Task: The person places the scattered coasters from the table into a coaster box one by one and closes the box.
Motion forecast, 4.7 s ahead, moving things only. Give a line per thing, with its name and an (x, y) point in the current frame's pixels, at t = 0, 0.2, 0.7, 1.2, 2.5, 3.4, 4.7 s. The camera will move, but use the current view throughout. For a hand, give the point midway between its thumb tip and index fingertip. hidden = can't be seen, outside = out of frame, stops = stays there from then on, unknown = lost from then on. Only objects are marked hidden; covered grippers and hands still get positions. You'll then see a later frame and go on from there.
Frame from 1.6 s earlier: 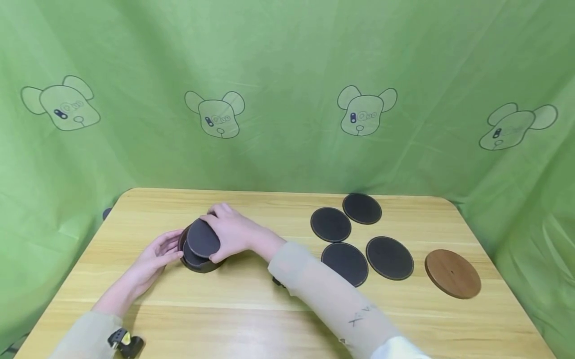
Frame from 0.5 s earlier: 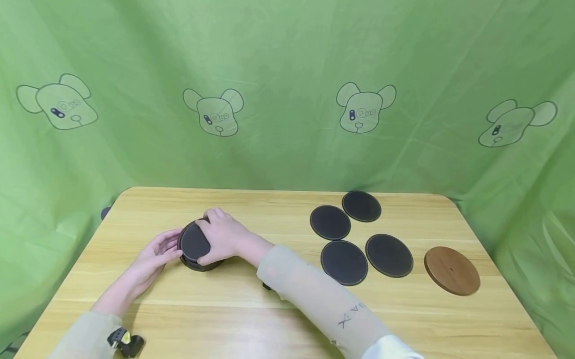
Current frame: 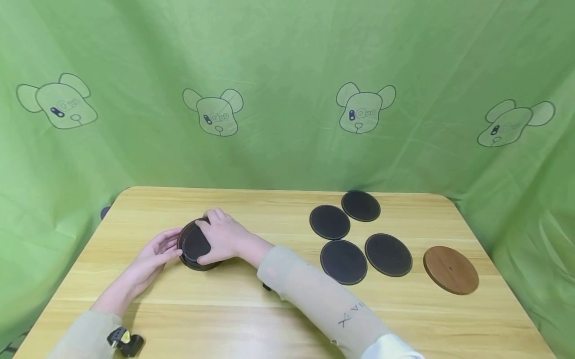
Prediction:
right hand: (213, 239) (213, 239) (214, 236) (224, 231) (307, 208) (335, 217) (332, 217)

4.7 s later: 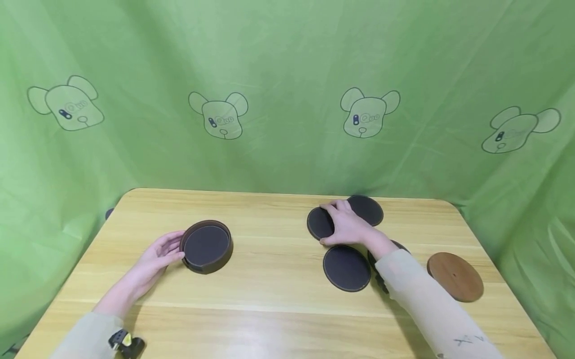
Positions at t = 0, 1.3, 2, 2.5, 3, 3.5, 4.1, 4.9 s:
black round coaster: (325, 223) (299, 219) (272, 219) (250, 219) (228, 229) (210, 238) (203, 244) (202, 245)
right hand: (334, 221) (309, 217) (284, 217) (263, 219) (241, 227) (225, 236) (218, 243) (216, 242)

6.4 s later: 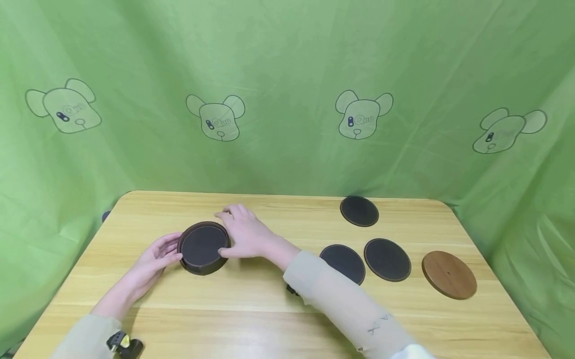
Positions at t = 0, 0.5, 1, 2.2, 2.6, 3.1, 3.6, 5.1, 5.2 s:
black round coaster: (359, 211) (359, 211) (359, 211) (359, 211) (357, 209) (358, 209) (357, 209) (322, 210) (318, 211)
right hand: (233, 230) (271, 215) (305, 206) (362, 205) (369, 208) (370, 209) (369, 209) (335, 208) (331, 208)

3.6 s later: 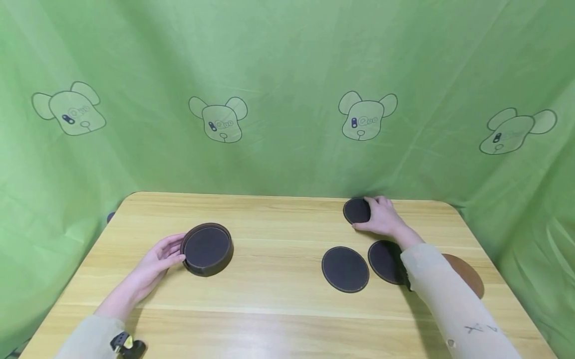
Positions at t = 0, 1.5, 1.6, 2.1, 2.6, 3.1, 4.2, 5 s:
black round coaster: (360, 211) (325, 211) (321, 212) (300, 215) (279, 221) (262, 230) (228, 241) (207, 244)
right hand: (373, 211) (338, 209) (334, 210) (313, 213) (293, 219) (276, 228) (243, 238) (225, 242)

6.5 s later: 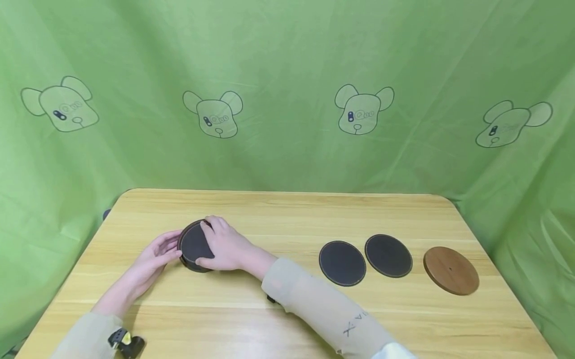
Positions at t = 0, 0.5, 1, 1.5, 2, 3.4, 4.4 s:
right hand: (215, 238) (221, 235) (251, 229) (289, 228) (320, 237) (354, 261) (353, 261)

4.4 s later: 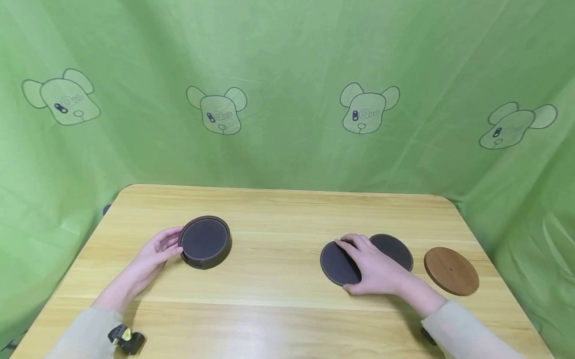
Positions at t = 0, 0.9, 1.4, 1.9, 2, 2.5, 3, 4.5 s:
black round coaster: (342, 263) (330, 256) (311, 246) (292, 244) (287, 243) (266, 241) (249, 241) (204, 238)
right hand: (354, 260) (340, 252) (322, 243) (304, 240) (300, 239) (279, 239) (263, 238) (221, 237)

